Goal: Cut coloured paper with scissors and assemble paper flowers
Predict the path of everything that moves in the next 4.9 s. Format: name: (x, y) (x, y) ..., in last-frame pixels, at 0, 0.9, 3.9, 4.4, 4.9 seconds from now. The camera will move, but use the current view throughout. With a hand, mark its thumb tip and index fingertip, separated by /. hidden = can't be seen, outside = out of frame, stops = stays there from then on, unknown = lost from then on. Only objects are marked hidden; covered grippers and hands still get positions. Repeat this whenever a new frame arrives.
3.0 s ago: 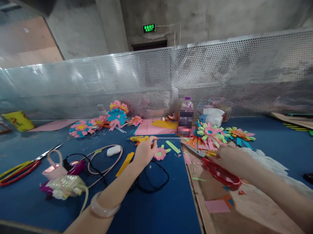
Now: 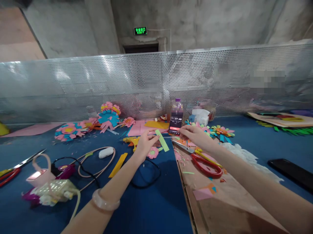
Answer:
light green paper strip: (162, 140) (176, 167) (176, 169) stops
yellow paper sheet: (157, 125) (153, 124) hidden (143, 126) (143, 126)
left hand: (161, 136)/(157, 131) (176, 160)/(176, 152) (173, 162)/(175, 156) stops
right hand: (179, 131)/(179, 136) (159, 133)/(158, 130) unknown

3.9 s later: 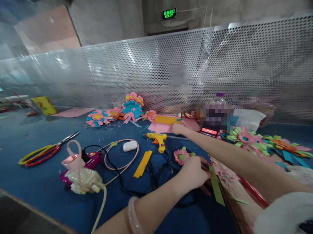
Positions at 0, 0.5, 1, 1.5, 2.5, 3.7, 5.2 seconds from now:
small blue paper strip: hidden (175, 120) (177, 122) (178, 121) (230, 163) (231, 166) (233, 168)
left hand: (215, 175)/(215, 167) (212, 177)/(214, 167) (212, 177)/(215, 168) (213, 177)/(215, 167) (236, 175)/(224, 159) (237, 180)/(235, 158) (238, 164)/(229, 166)

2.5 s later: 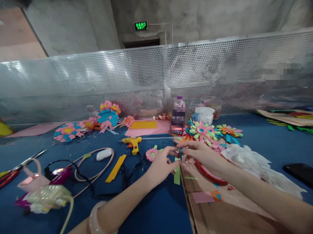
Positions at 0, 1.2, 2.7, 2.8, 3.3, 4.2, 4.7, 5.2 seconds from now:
small blue paper strip: (180, 153) (181, 156) (180, 157) (180, 159) (181, 154) (181, 156) (179, 158) (187, 141)
left hand: (183, 162)/(178, 151) (184, 165)/(183, 149) (180, 153)/(178, 156) (182, 156)/(179, 157) (180, 155)/(178, 157) (180, 159)/(178, 159) (180, 158)/(178, 158) (182, 163)/(180, 157)
right hand: (181, 151)/(178, 148) (185, 156)/(182, 142) (184, 157)/(180, 156) (185, 158)/(179, 154) (187, 148)/(183, 146) (183, 151)/(184, 156) (182, 154)/(181, 159) (192, 142)/(192, 143)

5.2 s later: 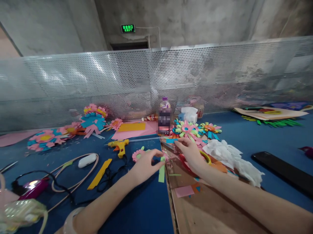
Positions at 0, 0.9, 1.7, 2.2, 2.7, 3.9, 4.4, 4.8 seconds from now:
red and yellow scissors: (192, 155) (192, 155) (192, 155) (192, 155) (192, 155) (192, 155) (192, 155) (185, 155)
notched orange paper scrap: hidden hidden hidden hidden (134, 123) (164, 151) (162, 154) (165, 158)
left hand: (165, 163)/(165, 157) (154, 171)/(169, 163) (160, 175)/(167, 164) (163, 175)/(165, 166) (164, 170)/(170, 163) (156, 147)/(160, 150) (160, 152)/(161, 151) (164, 156)/(163, 154)
right hand: (175, 142)/(175, 143) (152, 135)/(149, 136) unknown

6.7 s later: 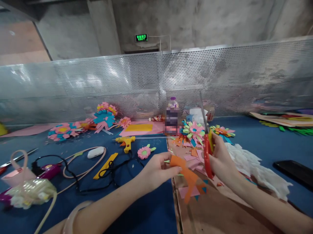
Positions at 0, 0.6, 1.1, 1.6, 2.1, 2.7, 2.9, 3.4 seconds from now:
red and yellow scissors: (207, 136) (202, 145) (197, 150) (197, 154) (196, 154) (197, 156) (198, 152) (198, 159)
notched orange paper scrap: (186, 173) (171, 155) (171, 155) (170, 154) (173, 157) (179, 168) (170, 152) (159, 143)
left hand: (184, 169)/(184, 166) (173, 154)/(172, 150) (172, 153)/(172, 153) (172, 154)/(171, 152) (173, 155)/(172, 155) (181, 165)/(179, 164) (170, 152)/(168, 151) (159, 141)/(156, 144)
right hand: (200, 150)/(205, 133) (195, 152)/(196, 148) (190, 160)/(190, 150) (188, 163)/(188, 150) (188, 164)/(188, 151) (188, 163)/(187, 151) (192, 158)/(190, 152) (199, 165)/(194, 162)

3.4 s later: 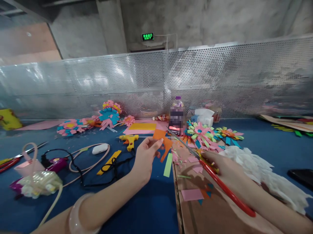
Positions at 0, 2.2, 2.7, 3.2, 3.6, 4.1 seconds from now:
red and yellow scissors: (203, 161) (183, 148) stops
right hand: (204, 168)/(199, 164) (150, 127)/(152, 126) unknown

